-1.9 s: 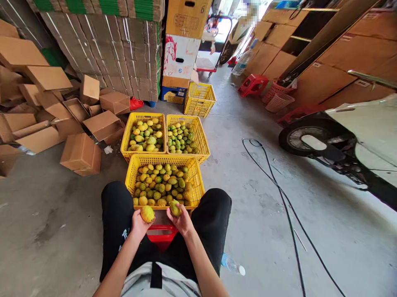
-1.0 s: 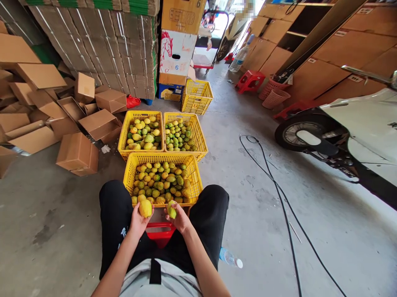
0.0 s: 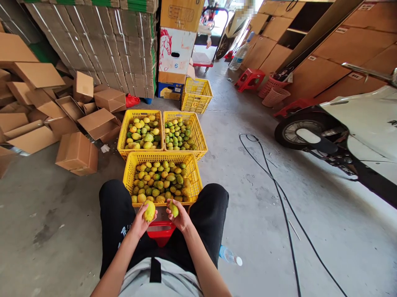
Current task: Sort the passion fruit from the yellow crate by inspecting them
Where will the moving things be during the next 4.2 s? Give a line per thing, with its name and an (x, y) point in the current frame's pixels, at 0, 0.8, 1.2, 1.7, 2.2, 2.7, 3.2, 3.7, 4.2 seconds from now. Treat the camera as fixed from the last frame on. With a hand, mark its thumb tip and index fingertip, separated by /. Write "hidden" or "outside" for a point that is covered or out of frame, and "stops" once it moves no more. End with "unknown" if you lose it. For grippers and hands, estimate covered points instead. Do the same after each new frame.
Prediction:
small green passion fruit: (174, 210) (172, 208) (169, 210) (171, 210) (167, 204) (169, 205) (170, 201) (172, 207) (172, 204)

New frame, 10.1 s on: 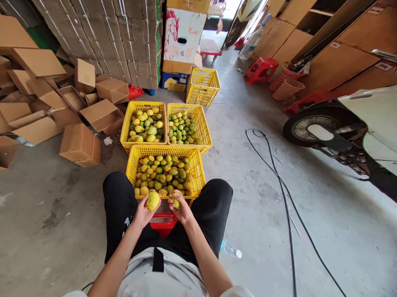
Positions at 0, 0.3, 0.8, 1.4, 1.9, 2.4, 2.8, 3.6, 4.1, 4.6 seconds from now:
large yellow passion fruit: (153, 200) (152, 204) (156, 199) (155, 204) (154, 201) (152, 201) (152, 204) (151, 209) (150, 208) (151, 204)
left hand: (149, 195)/(154, 191) (152, 197)/(154, 196) (156, 201)/(154, 186) (152, 196)/(159, 199) (151, 195)/(155, 194) (150, 196)/(154, 193) (149, 196)/(153, 194) (150, 198)/(154, 200) (149, 197)/(153, 201) (148, 194)/(152, 194)

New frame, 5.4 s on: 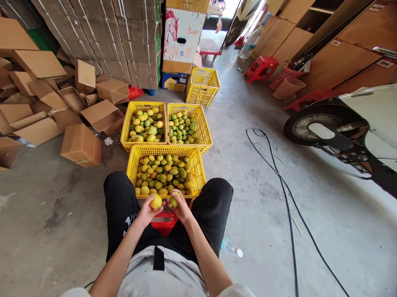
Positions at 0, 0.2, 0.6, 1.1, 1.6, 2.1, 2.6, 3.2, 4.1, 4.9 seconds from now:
right hand: (171, 193)/(174, 192) (167, 197)/(169, 194) (167, 199)/(168, 196) (168, 201)/(169, 197) (168, 200)/(171, 195) (167, 196)/(168, 195) (170, 196)/(169, 193) (175, 193)/(174, 191) unknown

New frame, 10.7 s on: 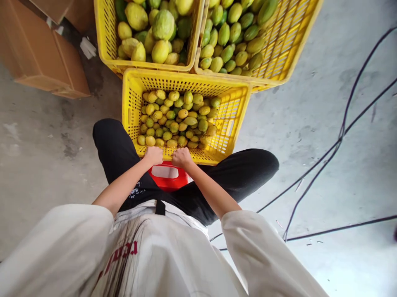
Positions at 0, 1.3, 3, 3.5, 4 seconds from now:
round yellow passion fruit: hidden hidden (172, 158) (163, 175) (156, 161)
oblong yellow passion fruit: hidden hidden (178, 176) (172, 191) (176, 189)
left hand: (162, 159)/(162, 152) (164, 161)/(168, 156) (171, 165)/(181, 156) (160, 180)/(173, 158) (149, 163)/(155, 144)
right hand: (171, 159)/(175, 157) (184, 148)/(187, 143) (174, 168)/(176, 155) (164, 190)/(164, 167) (182, 195)/(176, 174)

